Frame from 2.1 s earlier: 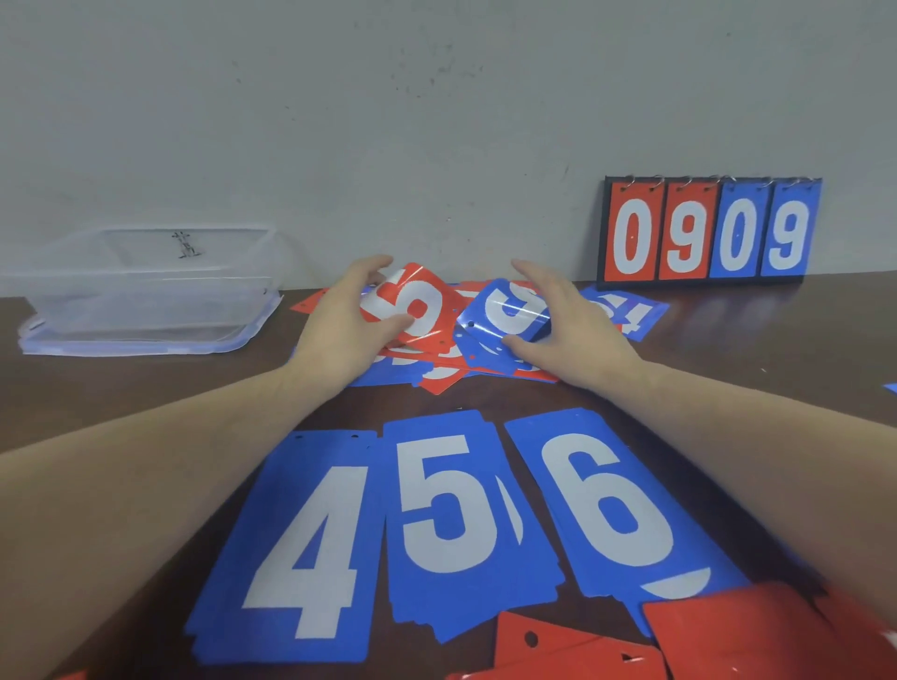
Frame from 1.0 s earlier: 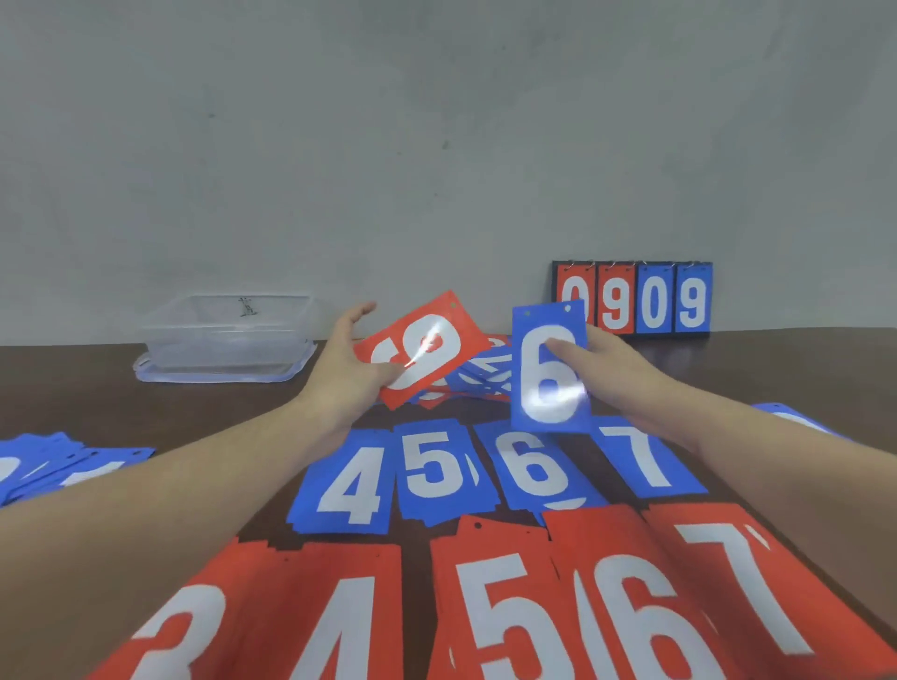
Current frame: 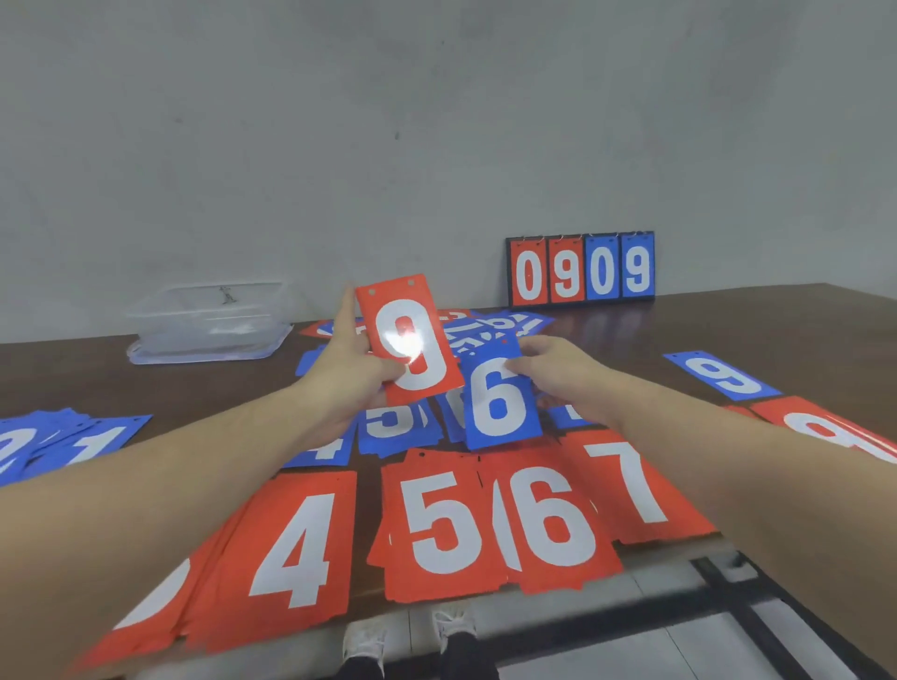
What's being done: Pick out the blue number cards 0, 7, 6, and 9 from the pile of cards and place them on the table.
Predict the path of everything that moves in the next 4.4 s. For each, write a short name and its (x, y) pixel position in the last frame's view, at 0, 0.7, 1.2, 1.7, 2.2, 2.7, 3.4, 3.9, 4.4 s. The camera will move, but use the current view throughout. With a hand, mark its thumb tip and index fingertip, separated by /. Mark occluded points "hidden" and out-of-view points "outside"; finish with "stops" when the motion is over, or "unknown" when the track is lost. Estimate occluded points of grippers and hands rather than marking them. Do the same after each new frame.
red number 9 card: (408, 341) (471, 350) (628, 366) (762, 405) (788, 449) hidden hidden hidden hidden
blue number 6 card: (498, 394) (482, 409) stops
left hand: (406, 374)/(353, 288) (458, 348)/(441, 297) (618, 337)/(600, 311) (774, 379)/(766, 353) (781, 409)/(776, 371) (612, 381)/(623, 367) (366, 369)/(376, 358) (388, 337)/(383, 321) (388, 340)/(368, 324)
right hand: (505, 359)/(508, 356) (554, 366)/(546, 358) (767, 388)/(752, 371) outside (896, 411)/(878, 396) (679, 370)/(667, 360) (477, 360)/(464, 345) (465, 337)/(465, 328) (429, 338)/(453, 316)

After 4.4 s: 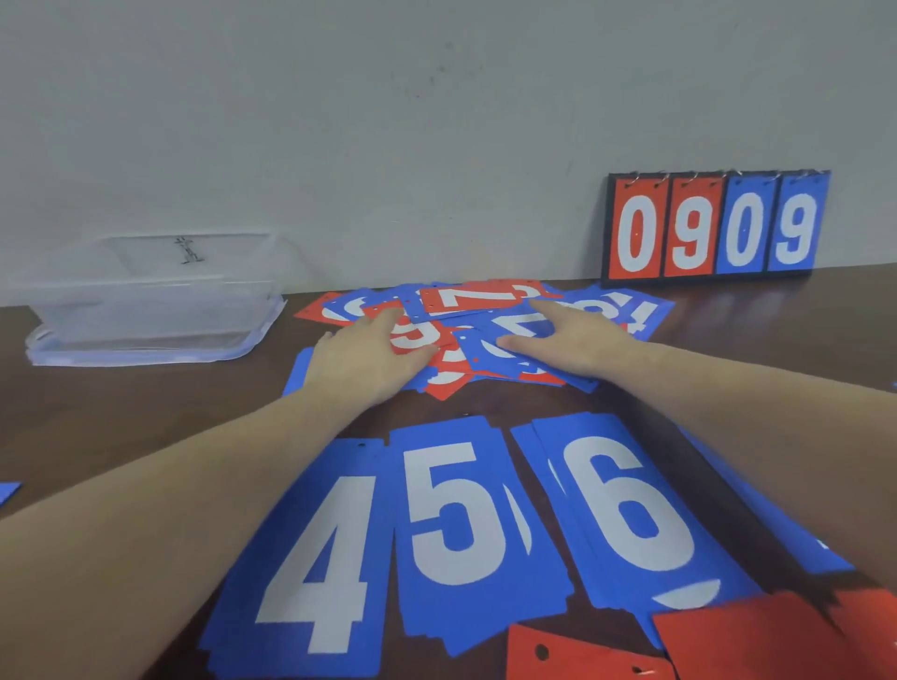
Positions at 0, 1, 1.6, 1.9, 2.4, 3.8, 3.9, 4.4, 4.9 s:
red number 9 card: (413, 336) (432, 335) (519, 415) (620, 437) (641, 414) outside outside outside outside
blue number 7 card: (519, 328) (545, 349) (630, 481) (591, 480) (724, 618) (819, 452) (783, 456) (778, 489) (778, 489)
left hand: (435, 335)/(401, 304) (397, 377)/(397, 376) (437, 493)/(427, 518) (496, 554)/(488, 582) (620, 474)/(485, 312) (758, 379)/(743, 347) (734, 383)/(718, 349) outside outside
right hand: (500, 334)/(530, 294) (528, 381)/(569, 344) (570, 429)/(604, 368) (558, 411)/(541, 416) (649, 361)/(601, 387) outside outside outside outside

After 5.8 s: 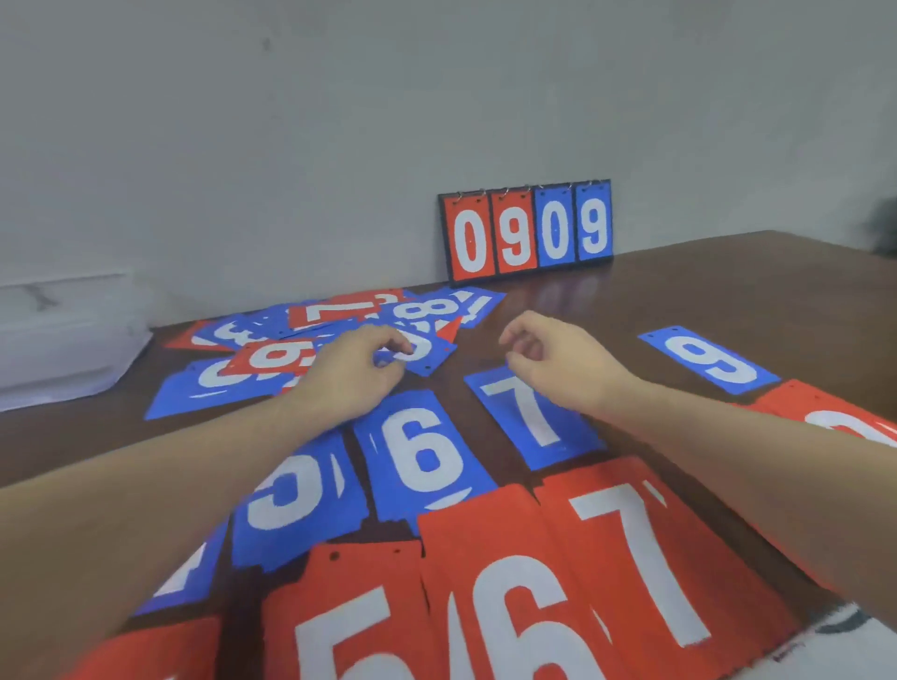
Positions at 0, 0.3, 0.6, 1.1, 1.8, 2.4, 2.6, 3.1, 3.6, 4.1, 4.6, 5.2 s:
red number 9 card: (273, 358) (273, 358) (281, 353) (273, 330) (296, 340) (300, 345) (330, 341) (501, 365) (674, 374) (793, 409) (822, 430) (822, 430)
blue number 6 card: (409, 348) (409, 348) (409, 348) (380, 335) (389, 335) (388, 329) (419, 324) (632, 342) (867, 391) outside outside (673, 431)
left hand: (399, 361)/(412, 352) (305, 352)/(294, 329) (303, 355)/(270, 325) (277, 337)/(255, 309) (299, 361)/(266, 302) (303, 364)/(229, 287) (322, 364)/(258, 262) (490, 373)/(453, 245) (700, 389)/(635, 289) (845, 409)/(795, 350) (843, 338)/(867, 335) (623, 406)/(612, 318)
right hand: (511, 357)/(502, 349) (412, 346)/(415, 331) (383, 360)/(402, 317) (383, 351)/(394, 309) (388, 348)/(409, 330) (407, 355)/(419, 325) (413, 330)/(448, 293) (653, 337)/(656, 329) outside/(890, 374) outside outside (699, 397)/(687, 368)

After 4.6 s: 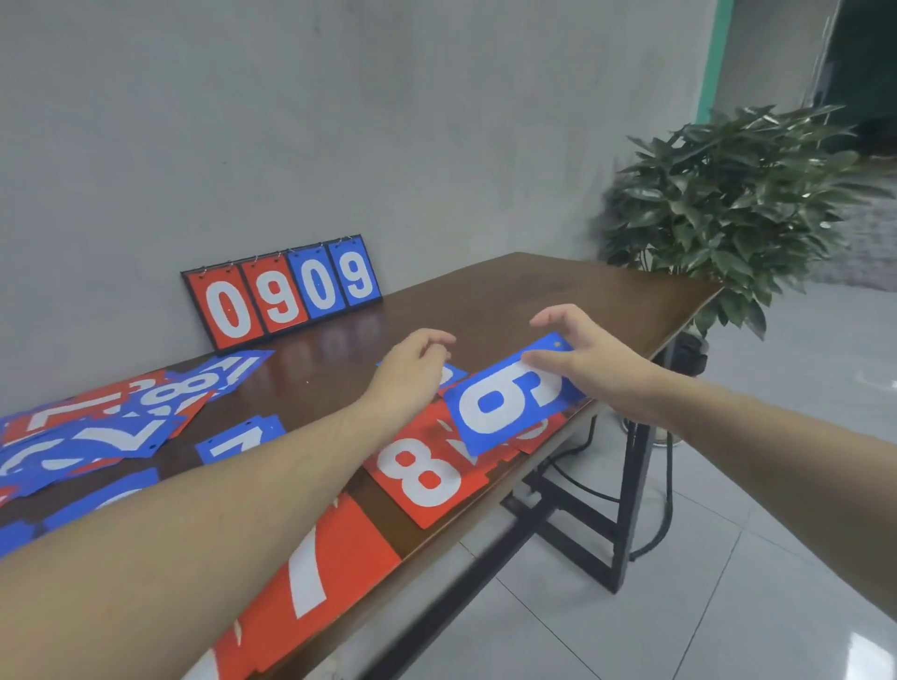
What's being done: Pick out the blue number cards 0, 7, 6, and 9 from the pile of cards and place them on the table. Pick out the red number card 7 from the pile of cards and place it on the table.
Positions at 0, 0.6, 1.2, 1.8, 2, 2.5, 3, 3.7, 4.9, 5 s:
blue number 6 card: (513, 394) (275, 452) (79, 582) (95, 528) (103, 540) stops
blue number 7 card: (119, 436) (119, 436) (119, 436) (119, 436) (119, 436) (119, 436) (101, 433) (113, 442) (104, 486) (133, 499)
red number 7 card: (67, 412) (67, 412) (67, 412) (67, 412) (67, 412) (67, 412) (76, 406) (37, 447) outside outside
left hand: (436, 344)/(455, 339) (244, 442)/(232, 372) outside outside outside outside (55, 422)/(57, 399) outside outside outside
right hand: (523, 358)/(529, 328) (299, 419)/(306, 397) (122, 528)/(111, 483) (130, 481)/(117, 467) (131, 499)/(128, 475) (100, 455)/(125, 424) (102, 443)/(115, 430) (132, 404)/(106, 413) (161, 456)/(125, 444) (184, 468)/(144, 457)

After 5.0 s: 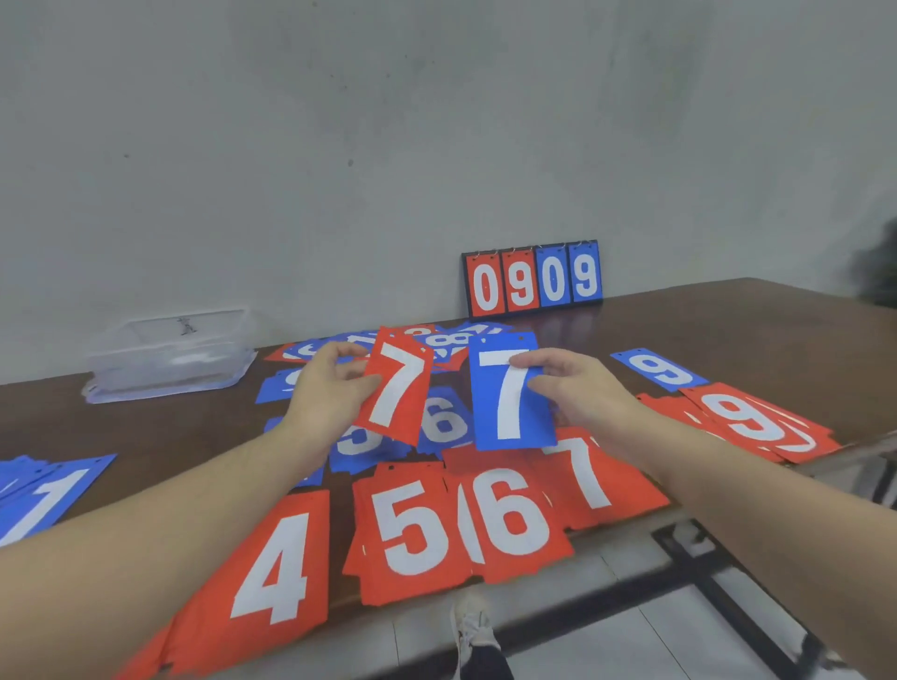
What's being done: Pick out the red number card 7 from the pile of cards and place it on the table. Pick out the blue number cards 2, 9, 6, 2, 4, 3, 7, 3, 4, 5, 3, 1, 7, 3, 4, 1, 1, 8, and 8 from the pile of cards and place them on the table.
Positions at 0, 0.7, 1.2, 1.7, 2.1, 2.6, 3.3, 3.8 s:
blue number 7 card: (510, 393) (616, 430) (620, 404) (520, 388) (492, 397) stops
red number 7 card: (395, 386) (481, 419) (569, 487) (594, 501) stops
red number 7 card: hidden (381, 372) (381, 372) (381, 372) (381, 372) (384, 369) (357, 351) (359, 344)
blue number 2 card: hidden hidden (418, 356) (418, 356) (418, 356) (418, 356) (413, 348) (442, 328)
left hand: (379, 377)/(369, 356) (471, 419)/(446, 358) (549, 450)/(534, 424) (440, 392)/(439, 383) (385, 370)/(364, 355) (394, 376)/(370, 350) (364, 357)/(344, 331) (369, 355)/(350, 316)
right hand: (533, 384)/(512, 369) (631, 407)/(610, 391) (631, 383)/(620, 365) (526, 378)/(520, 360) (478, 371)/(477, 360) (408, 356)/(420, 338) (417, 358)/(415, 310) (464, 306)/(462, 307)

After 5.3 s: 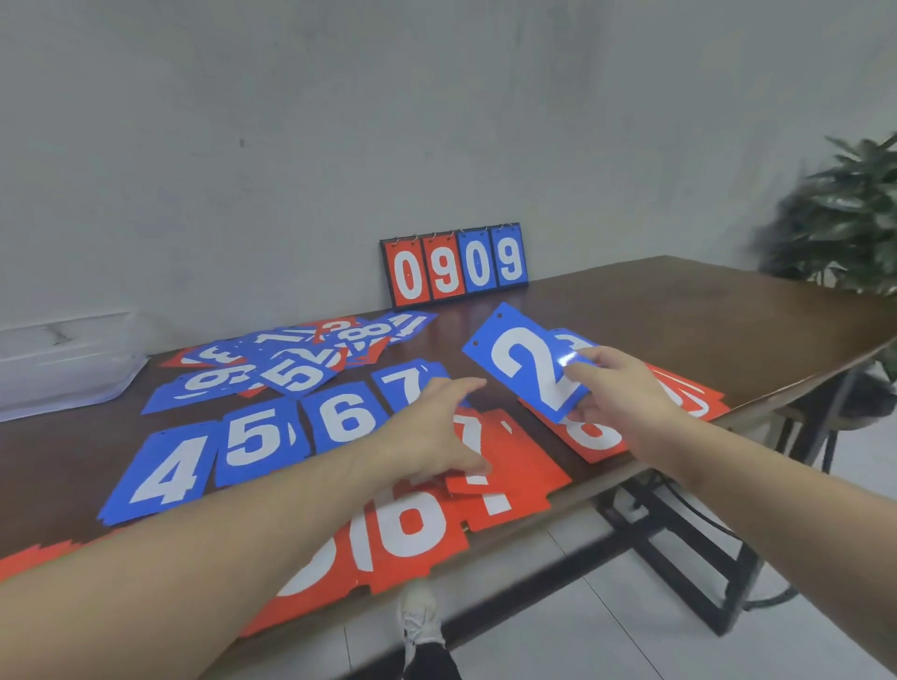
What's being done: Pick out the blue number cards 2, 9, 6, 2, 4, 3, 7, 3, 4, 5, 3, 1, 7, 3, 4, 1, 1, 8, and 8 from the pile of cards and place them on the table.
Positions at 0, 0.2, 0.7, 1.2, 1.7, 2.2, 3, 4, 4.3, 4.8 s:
blue number 2 card: (528, 363) (516, 359) (328, 377) outside (38, 510) (15, 490) stops
blue number 9 card: (210, 383) (210, 383) (210, 383) (210, 383) (210, 383) (210, 383) (226, 381) (197, 359) (190, 351) (192, 369)
blue number 5 card: (297, 370) (297, 370) (297, 370) (297, 370) (297, 370) (297, 370) (292, 374) (295, 341) (306, 349) (342, 404)
left hand: (493, 465)/(485, 377) (487, 437)/(470, 387) (275, 394)/(279, 364) outside outside (84, 431)/(105, 421) (228, 381)/(209, 359) (193, 367)/(182, 330) (193, 363)/(121, 302) (144, 373)/(147, 348)
right hand: (566, 372)/(560, 368) (555, 376)/(557, 376) (355, 395)/(371, 393) (159, 439)/(168, 427) (125, 430)/(118, 424) (224, 389)/(220, 383) (268, 386)/(297, 343) (289, 332)/(293, 325) (300, 344)/(304, 329) (338, 381)/(342, 380)

